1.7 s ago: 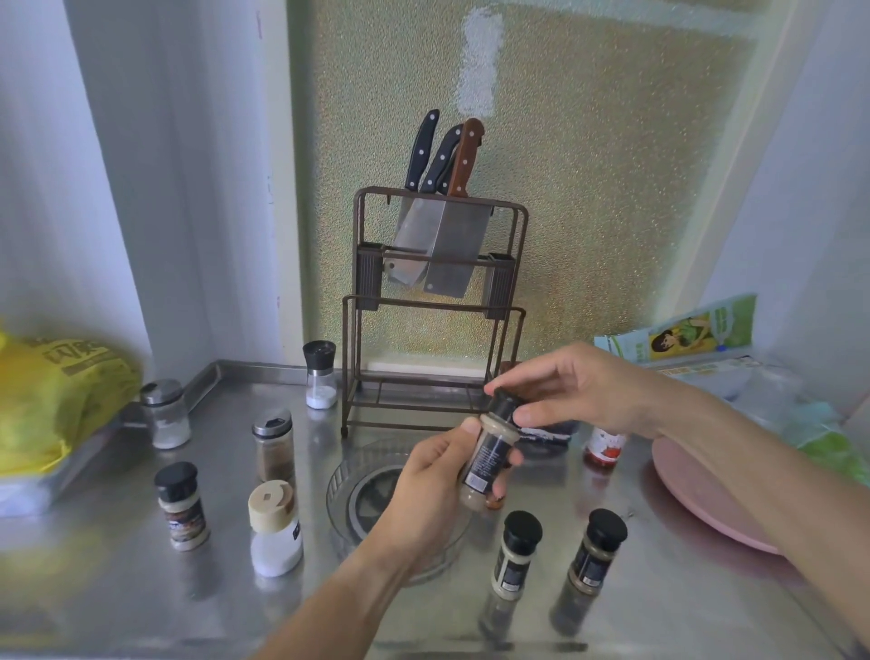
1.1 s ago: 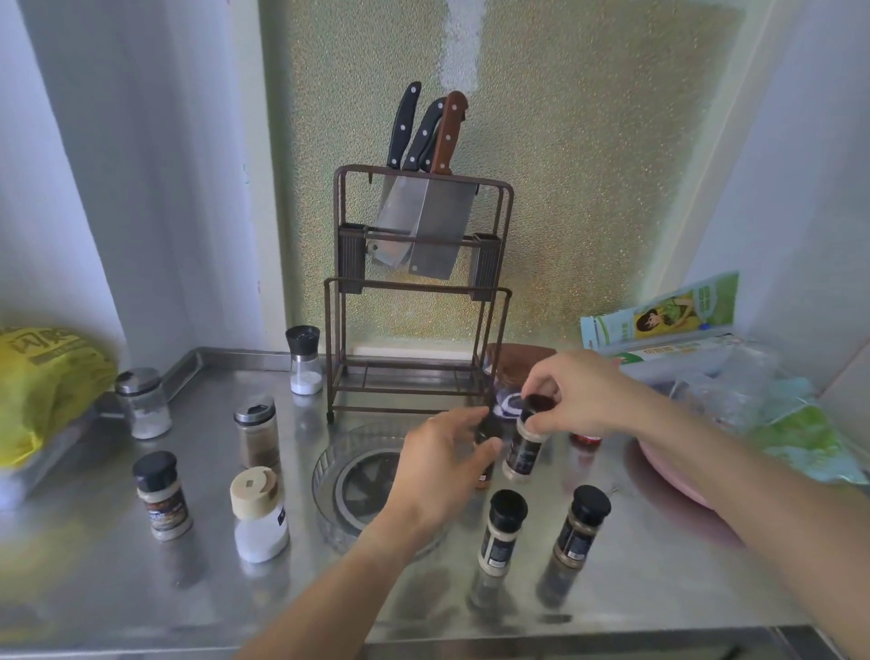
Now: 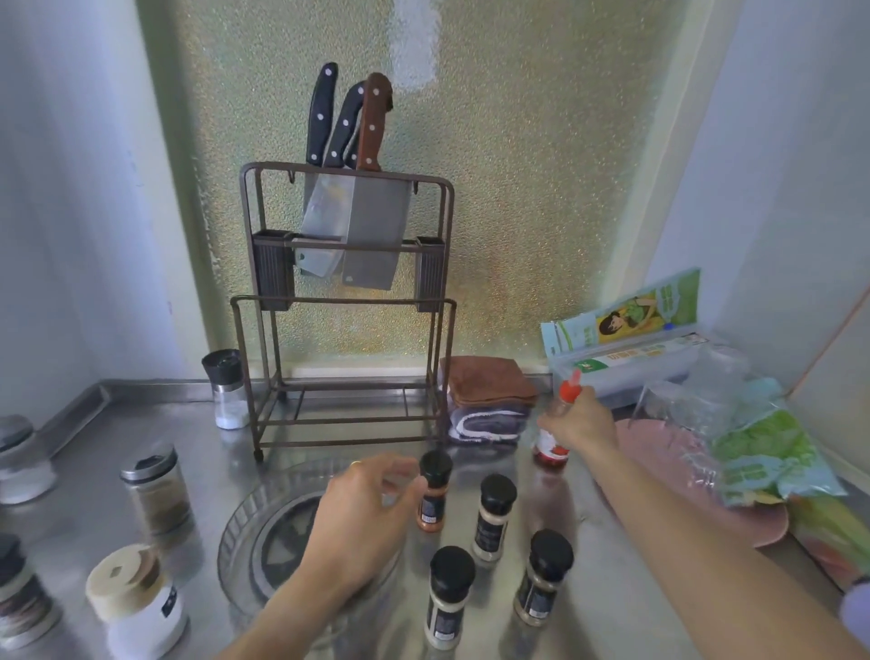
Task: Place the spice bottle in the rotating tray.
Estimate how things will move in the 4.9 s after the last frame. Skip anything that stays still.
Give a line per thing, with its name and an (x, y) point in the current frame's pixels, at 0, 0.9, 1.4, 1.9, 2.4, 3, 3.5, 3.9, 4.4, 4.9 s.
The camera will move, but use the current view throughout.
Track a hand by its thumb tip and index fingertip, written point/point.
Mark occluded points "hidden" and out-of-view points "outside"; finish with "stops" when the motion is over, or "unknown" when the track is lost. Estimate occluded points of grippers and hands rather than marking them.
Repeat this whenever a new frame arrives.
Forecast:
red-capped sauce bottle: (556, 429) (317, 396) (315, 412) (323, 440) (338, 451) (345, 457) (366, 453) stops
black-topped salt grinder: (227, 389) (227, 389) (197, 383) (207, 425) (301, 460) (308, 462) (330, 447) stops
steel-lidded shaker of white powder: (19, 460) (19, 460) (19, 460) (19, 460) (19, 460) (19, 460) (19, 460) (7, 466) (37, 431) (222, 497)
steel-lidded shaker of brown spice: (158, 489) (158, 489) (158, 489) (158, 489) (158, 489) (158, 489) (158, 489) (138, 492) (137, 481) (262, 528)
left hand: (420, 472)/(421, 460) (214, 374)/(212, 333) (200, 384)/(207, 349) (210, 429)/(224, 373) (295, 462)/(306, 414) (286, 452)/(274, 383) outside (21, 464)/(23, 410) (68, 441)/(71, 368) (249, 512)/(244, 422)
right hand: (539, 413)/(569, 406) (317, 417)/(347, 386) (300, 428)/(327, 395) (306, 451)/(330, 413) (323, 459)/(342, 435) (335, 435)/(378, 402) (100, 461)/(130, 406) (133, 496)/(128, 455) (144, 490)/(160, 434) (255, 539)/(294, 454)

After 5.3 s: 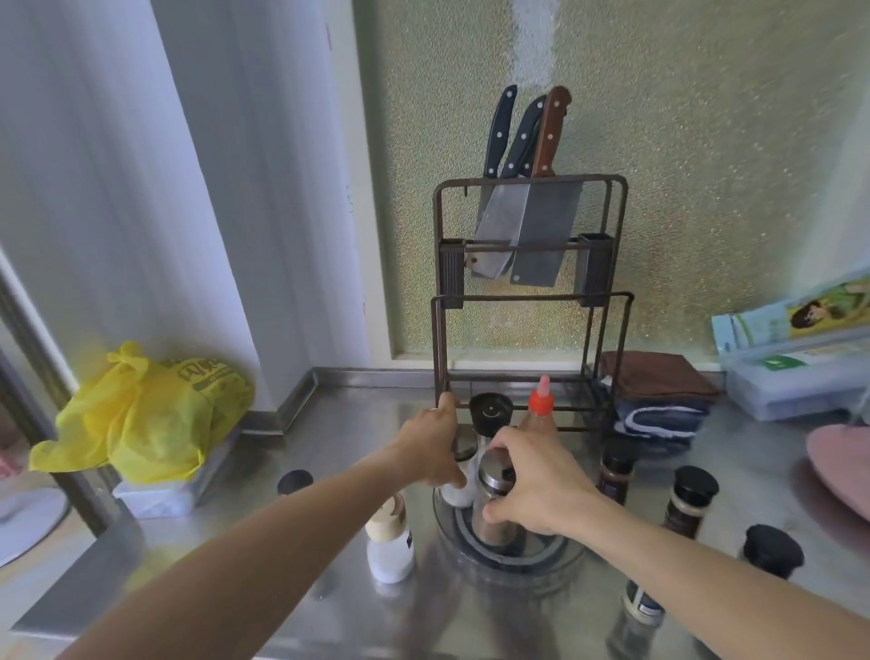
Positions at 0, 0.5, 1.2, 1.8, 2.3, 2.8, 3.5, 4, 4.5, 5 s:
steel-lidded shaker of white powder: (461, 468) (483, 432) stops
steel-lidded shaker of brown spice: (495, 498) (451, 494) (461, 452) stops
beige-capped white bottle: (389, 540) (389, 537) (388, 525) (469, 510) (472, 517) stops
black-capped spice jar with brown label: (295, 484) (295, 484) (295, 484) (295, 484) (295, 484) (304, 516) (506, 456) (506, 480) (505, 482) (503, 466)
black-capped jar of cream powder: (644, 601) (644, 601) (644, 601) (644, 601) (644, 601) (644, 601) (603, 510) (534, 484) (530, 484) (532, 467)
left hand: (466, 486)/(455, 407) (400, 498)/(406, 474) (397, 534)/(405, 480) (484, 528)/(467, 471) (440, 522)/(434, 480) (314, 524)/(321, 480) (510, 437)/(502, 405) (504, 468)/(504, 428) (505, 472)/(504, 429) (670, 507)/(710, 454)
right hand: (483, 513)/(488, 452) (446, 512)/(456, 442) (484, 497)/(493, 449) (459, 548)/(481, 502) (468, 541)/(484, 501) (594, 526)/(599, 481) (593, 498)/(594, 444) (528, 467)/(527, 428) (543, 474)/(530, 433) (741, 521)/(766, 496)

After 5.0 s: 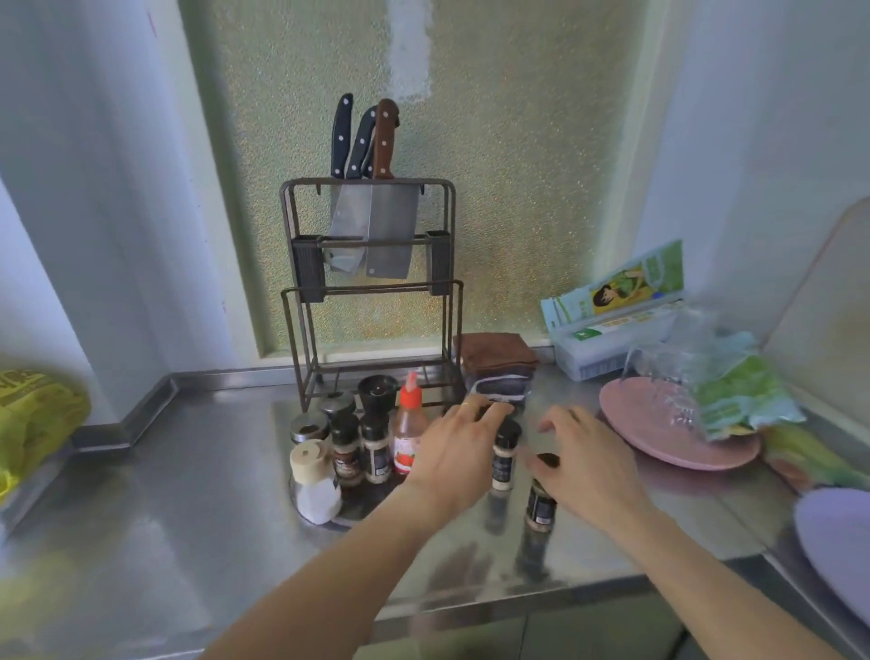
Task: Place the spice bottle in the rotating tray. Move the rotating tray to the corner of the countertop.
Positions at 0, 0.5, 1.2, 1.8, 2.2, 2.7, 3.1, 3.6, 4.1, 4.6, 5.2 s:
clear rotating tray: (360, 498) (360, 498) (360, 498) (360, 498) (360, 498) (360, 498) (360, 498) (360, 498) (360, 498) (363, 504) (347, 510)
red-capped sauce bottle: (409, 429) (409, 429) (409, 429) (409, 429) (409, 429) (409, 429) (409, 429) (409, 429) (409, 429) (401, 425) (377, 425)
beige-capped white bottle: (314, 482) (314, 482) (314, 482) (314, 482) (314, 482) (314, 482) (314, 482) (314, 482) (314, 482) (302, 466) (281, 465)
black-capped spice jar with brown label: (347, 450) (347, 450) (347, 450) (347, 450) (347, 450) (347, 450) (347, 450) (347, 450) (347, 450) (347, 432) (330, 435)
black-capped jar of pale spice: (504, 455) (511, 459) (352, 487) (356, 486) (337, 494) (337, 494) (337, 494) (337, 494) (337, 494) (334, 493) (318, 499)
black-capped jar of brown spice: (542, 493) (546, 488) (384, 481) (379, 491) (372, 493) (372, 493) (372, 493) (372, 493) (372, 493) (369, 495) (355, 501)
black-capped jar of red spice: (453, 426) (453, 426) (453, 426) (453, 426) (453, 426) (461, 429) (406, 452) (398, 471) (400, 480) (400, 481) (385, 486)
left hand: (477, 447)/(506, 401) (502, 460)/(504, 434) (358, 467)/(342, 442) (371, 472)/(360, 436) (456, 464)/(453, 430) (452, 479)/(446, 422) (411, 510)/(382, 445) (421, 522)/(374, 463) (277, 508)/(273, 481) (290, 505)/(302, 468) (293, 488)/(296, 479)
right hand: (523, 448)/(541, 427) (537, 476)/(550, 451) (371, 475)/(377, 438) (383, 487)/(388, 446) (471, 438)/(471, 400) (457, 445)/(457, 412) (410, 463)/(401, 431) (402, 487)/(395, 447) (426, 481)/(437, 448) (429, 483)/(413, 453) (416, 490)/(396, 473)

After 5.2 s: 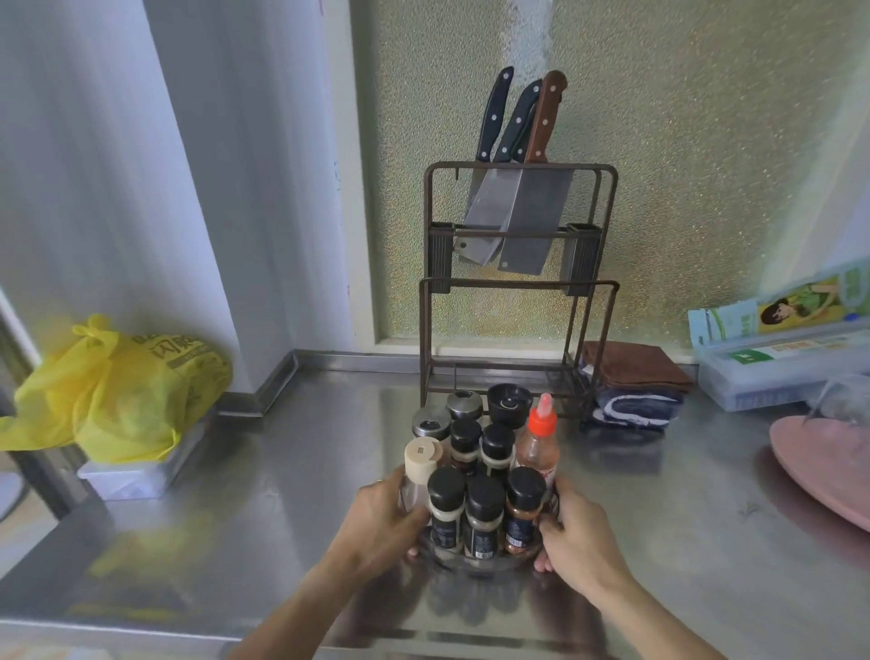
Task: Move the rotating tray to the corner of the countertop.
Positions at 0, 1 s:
clear rotating tray: (478, 528) (327, 403)
red-capped sauce bottle: (537, 446) (349, 331)
black-topped salt grinder: (508, 407) (352, 325)
steel-lidded shaker of white powder: (465, 407) (323, 327)
steel-lidded shaker of brown spice: (431, 425) (295, 340)
beige-capped white bottle: (421, 471) (283, 370)
black-capped spice jar with brown label: (465, 444) (319, 351)
black-capped jar of pale spice: (446, 509) (298, 397)
black-capped jar of cream powder: (496, 450) (342, 355)
black-capped jar of brown spice: (483, 517) (326, 402)
black-capped jar of red spice: (522, 509) (353, 392)
left hand: (425, 494)/(425, 484) (283, 394)/(290, 393)
right hand: (557, 520)/(533, 497) (377, 399)/(371, 386)

